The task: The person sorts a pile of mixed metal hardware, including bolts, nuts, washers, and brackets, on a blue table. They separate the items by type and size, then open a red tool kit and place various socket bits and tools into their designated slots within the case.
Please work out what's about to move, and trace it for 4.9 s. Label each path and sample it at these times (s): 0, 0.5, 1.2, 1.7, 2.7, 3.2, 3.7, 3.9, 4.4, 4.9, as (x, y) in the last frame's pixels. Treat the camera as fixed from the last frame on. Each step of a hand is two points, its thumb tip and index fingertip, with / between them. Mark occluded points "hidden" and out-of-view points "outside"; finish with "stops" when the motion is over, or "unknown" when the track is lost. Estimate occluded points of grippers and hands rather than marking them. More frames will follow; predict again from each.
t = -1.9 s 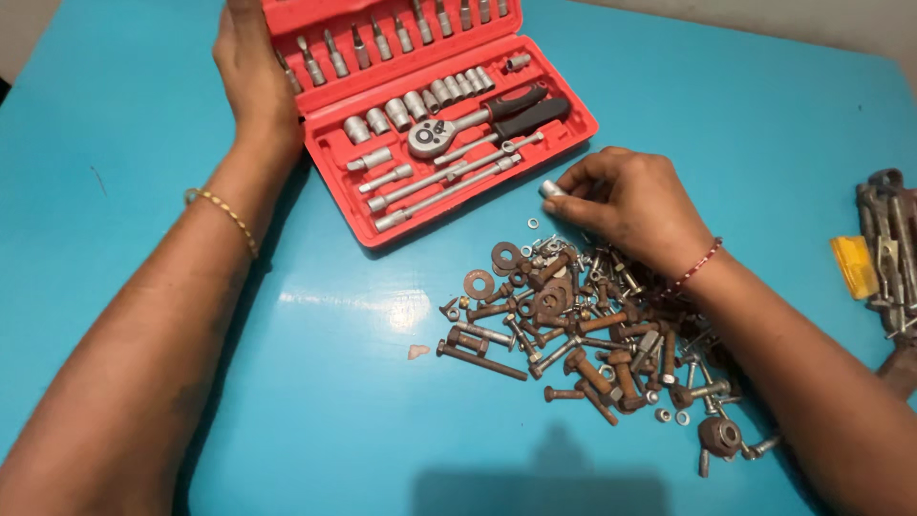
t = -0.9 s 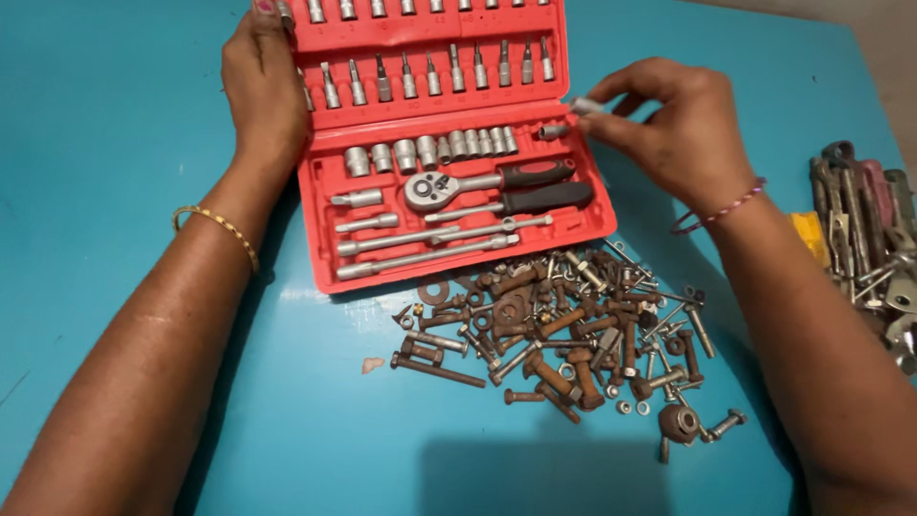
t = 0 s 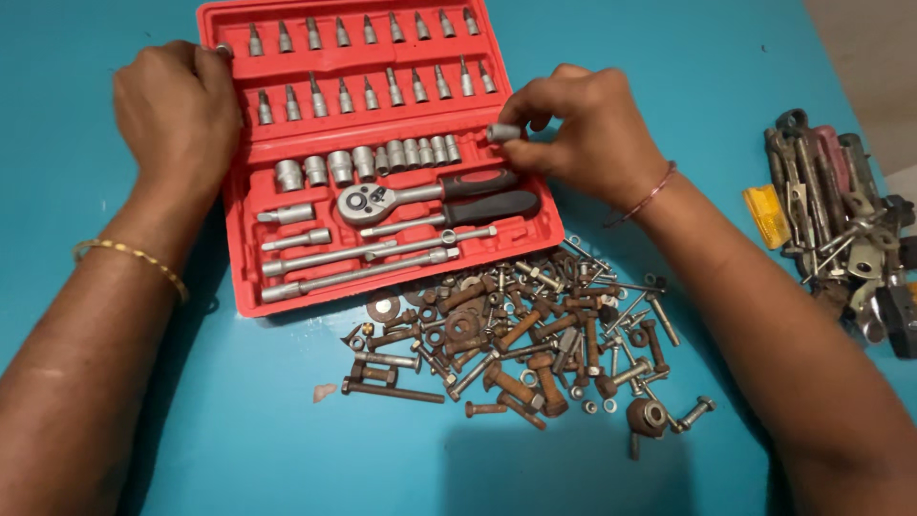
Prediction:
red tool case: (370, 151) (403, 132) stops
small silver socket: (562, 146) (579, 165) hidden hidden hidden (572, 198) stops
silver bit adapter: (503, 133) (585, 180) hidden hidden (754, 217) (754, 217) (754, 217) (751, 210) (743, 195) hidden
bunch of small silver sockets: (424, 151) (424, 151) (424, 151) (423, 144) (478, 106) (669, 191) (625, 201) (611, 218) stops
left hand: (205, 58)/(205, 83) (417, 153)/(411, 100) (384, 144)/(385, 140) (381, 147)/(400, 113) (415, 150)/(415, 129) (395, 155)/(395, 145) (393, 151)/(392, 141) (391, 163)/(390, 149) (363, 157)/(370, 142) (469, 166)/(490, 148)
right hand: (507, 140)/(512, 116) (594, 177)/(585, 168) (484, 151)/(486, 124) (433, 166)/(427, 120) (479, 110)/(469, 104) (660, 196)/(651, 190) (615, 214)/(610, 185) (690, 188)/(667, 168) (748, 203)/(743, 180) (646, 220)/(644, 178)

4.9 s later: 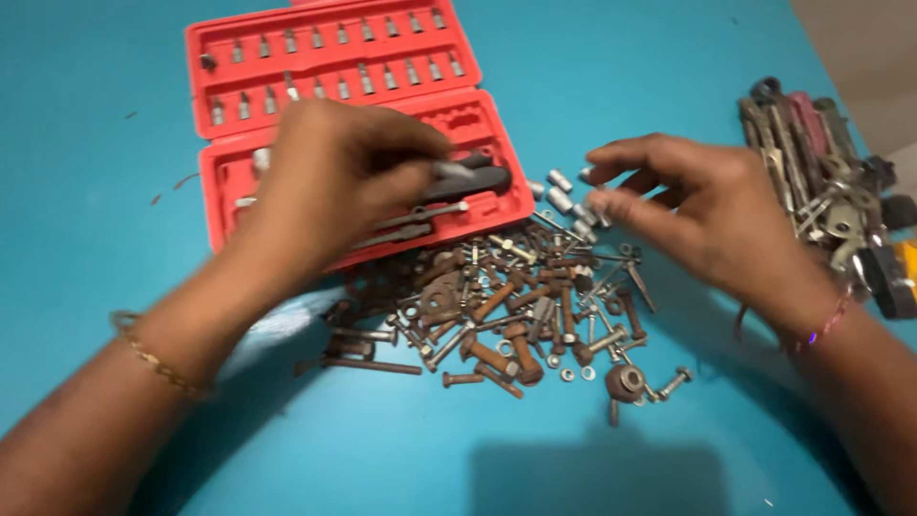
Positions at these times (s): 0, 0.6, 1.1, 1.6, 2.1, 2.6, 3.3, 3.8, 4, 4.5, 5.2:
silver bit adapter: hidden hidden hidden (665, 207) (665, 207) (675, 294) (689, 407) (697, 305) (615, 237) hidden hidden
bunch of large silver sockets: hidden hidden (354, 161) (347, 148) (334, 165) (368, 82) (745, 388) (750, 311) (659, 240) hidden hidden
large silver socket: (264, 161) (264, 161) (264, 161) (264, 161) (264, 161) (264, 161) (264, 161) (264, 161) (264, 161) (264, 161) (228, 164)
left hand: (420, 166)/(439, 147) (353, 151)/(364, 124) (285, 174)/(275, 176) (322, 164)/(318, 141) (317, 178)/(322, 150) (301, 162)/(297, 143) (267, 171)/(239, 163) (263, 159)/(217, 138) (267, 149)/(227, 129) (255, 121)/(251, 119) (284, 150)/(259, 122)
right hand: (599, 206)/(594, 164) (591, 214)/(600, 195) (415, 156)/(425, 141) (361, 167)/(366, 140) (339, 183)/(335, 153) (384, 83)/(385, 68) (706, 424)/(692, 380) (697, 322)/(688, 312) (616, 251)/(616, 237) (532, 174)/(526, 159) (534, 168)/(522, 164)

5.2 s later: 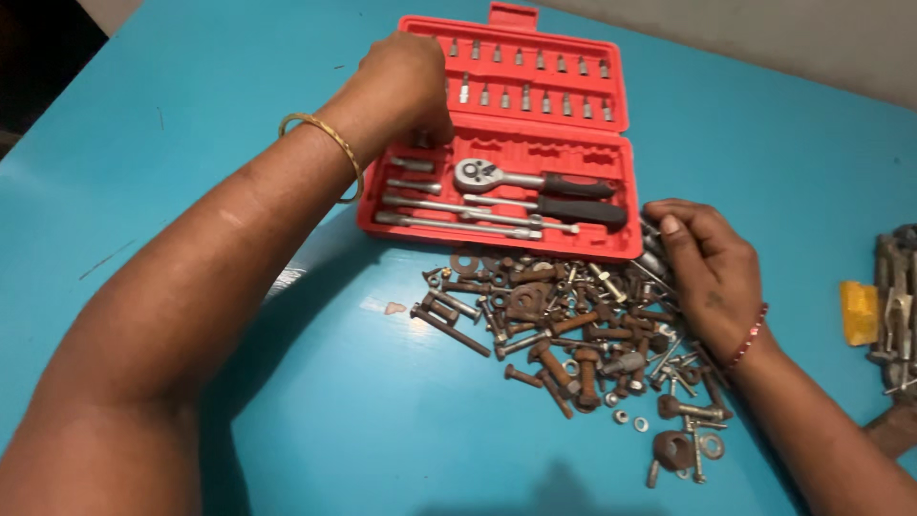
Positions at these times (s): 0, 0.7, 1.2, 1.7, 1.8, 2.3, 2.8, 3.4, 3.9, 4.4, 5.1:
medium extension bar: (437, 206) (437, 206) (437, 206) (437, 206) (437, 206) (437, 206) (437, 206) (437, 206) (437, 206) (437, 206) (466, 205)
short extension bar: (414, 185) (414, 185) (414, 185) (414, 185) (414, 185) (414, 185) (414, 185) (414, 185) (414, 185) (414, 185) (450, 192)
universal joint adapter: (413, 163) (413, 163) (413, 163) (413, 163) (413, 163) (413, 163) (414, 174) (413, 173) (395, 143) hidden hidden
left hand: (431, 138)/(417, 108) (657, 223)/(658, 206) (671, 202)/(643, 204) (456, 195)/(465, 169) (438, 204)/(443, 184) (413, 168)/(411, 162) (445, 190)/(432, 157) (396, 156)/(399, 148) (424, 100)/(416, 116) (418, 218)/(387, 203) (432, 201)/(395, 201)
right hand: (670, 222)/(654, 214) (732, 185)/(692, 187) (713, 194)/(674, 183) (728, 226)/(713, 206) (729, 231)/(717, 215) (730, 232)/(719, 224) (724, 231)/(707, 226) (720, 231)/(705, 226) (722, 227)/(707, 225) (717, 229)/(705, 229) (728, 215)/(703, 225)

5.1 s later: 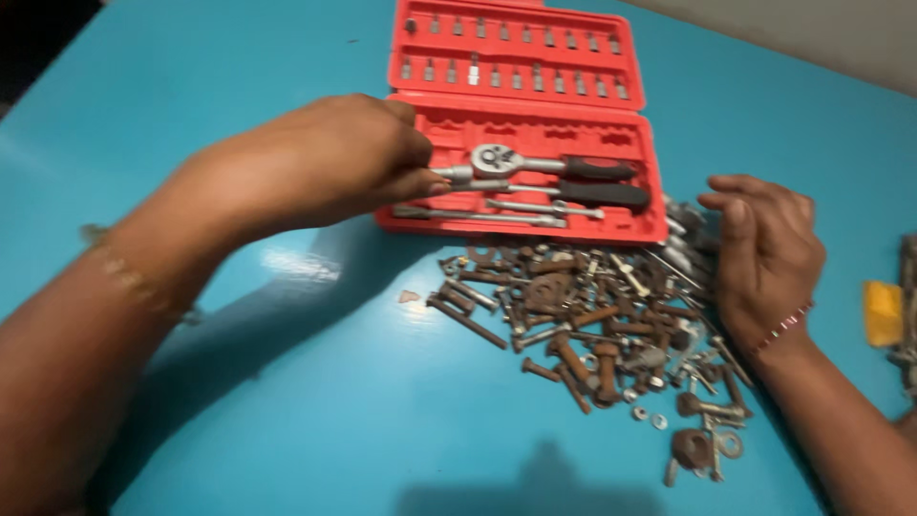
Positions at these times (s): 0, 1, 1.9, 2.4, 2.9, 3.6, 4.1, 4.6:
long extension bar: (480, 218) (480, 218) (480, 218) (484, 220) (532, 183) (616, 228) outside outside
sliding T-bar: (545, 209) (545, 209) (545, 209) (545, 209) (545, 209) (754, 173) outside outside
medium extension bar: (466, 185) (712, 194) stops
short extension bar: (450, 172) (730, 184) stops
left hand: (433, 183)/(395, 184) (693, 181)/(720, 154) (419, 209)/(424, 195) (453, 240)/(444, 208) (476, 195)/(477, 184) (569, 205)/(578, 185) (612, 176)/(623, 116) (562, 182)/(548, 160)
right hand: (736, 196)/(711, 206) (780, 166)/(722, 184) (756, 174)/(716, 196) (744, 178)/(707, 194) (738, 176)/(706, 193) (617, 251)/(635, 195) outside outside

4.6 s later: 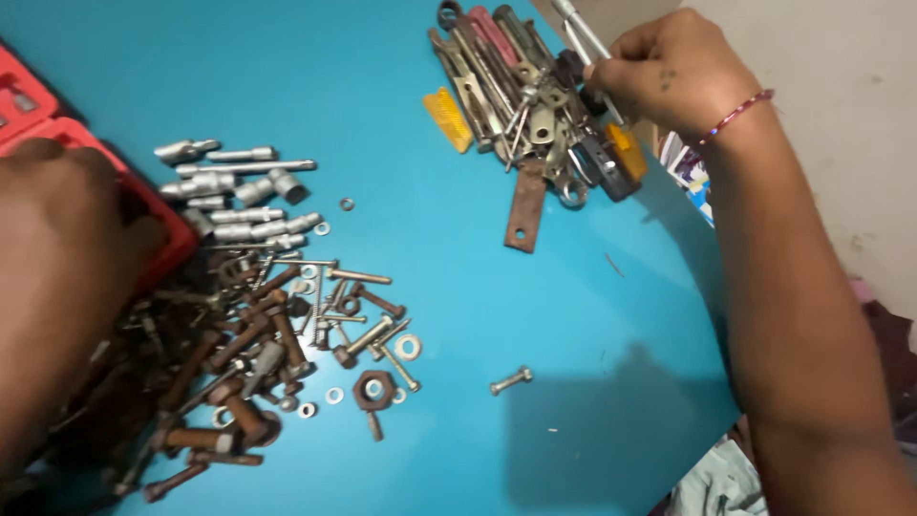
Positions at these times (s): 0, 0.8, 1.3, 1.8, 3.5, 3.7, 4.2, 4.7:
ratchet wrench: hidden hidden hidden hidden outside (433, 12) (438, 12) (443, 12)
black-handled socket driver: hidden hidden (95, 222) (78, 205) hidden hidden (466, 42) (453, 32)
long extension bar: (595, 50) (585, 58) (604, 47) (585, 43) (574, 76) (582, 67) (581, 64) (551, 57)
sliding T-bar: (595, 79) (586, 91) (604, 82) (588, 81) (572, 109) (579, 105) (579, 103) (554, 92)
left hand: (150, 240)/(106, 231) (150, 242)/(116, 229) (136, 254)/(115, 221) (112, 232)/(86, 198) (544, 1)/outside (544, 41)/(507, 11) (492, 34)/(482, 29) unknown
right hand: (600, 71)/(607, 83) (587, 87)/(596, 93) (609, 72)/(607, 91) (591, 72)/(591, 85) (579, 99)/(592, 110) (585, 90)/(593, 100) (582, 90)/(593, 99) (557, 84)/(568, 88)

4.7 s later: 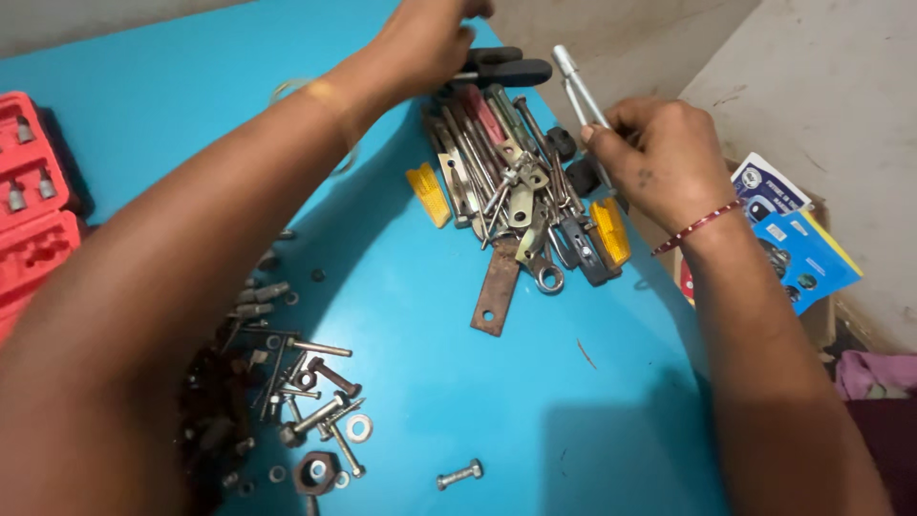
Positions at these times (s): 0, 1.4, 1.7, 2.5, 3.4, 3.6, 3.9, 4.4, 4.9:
red tool case: (32, 201) (32, 201) (32, 201) outside outside stops
right hand: (592, 130)/(604, 134) (261, 209)/(256, 173) (120, 348)/(95, 331) (165, 145)/(153, 137) outside outside outside outside outside/(29, 97)

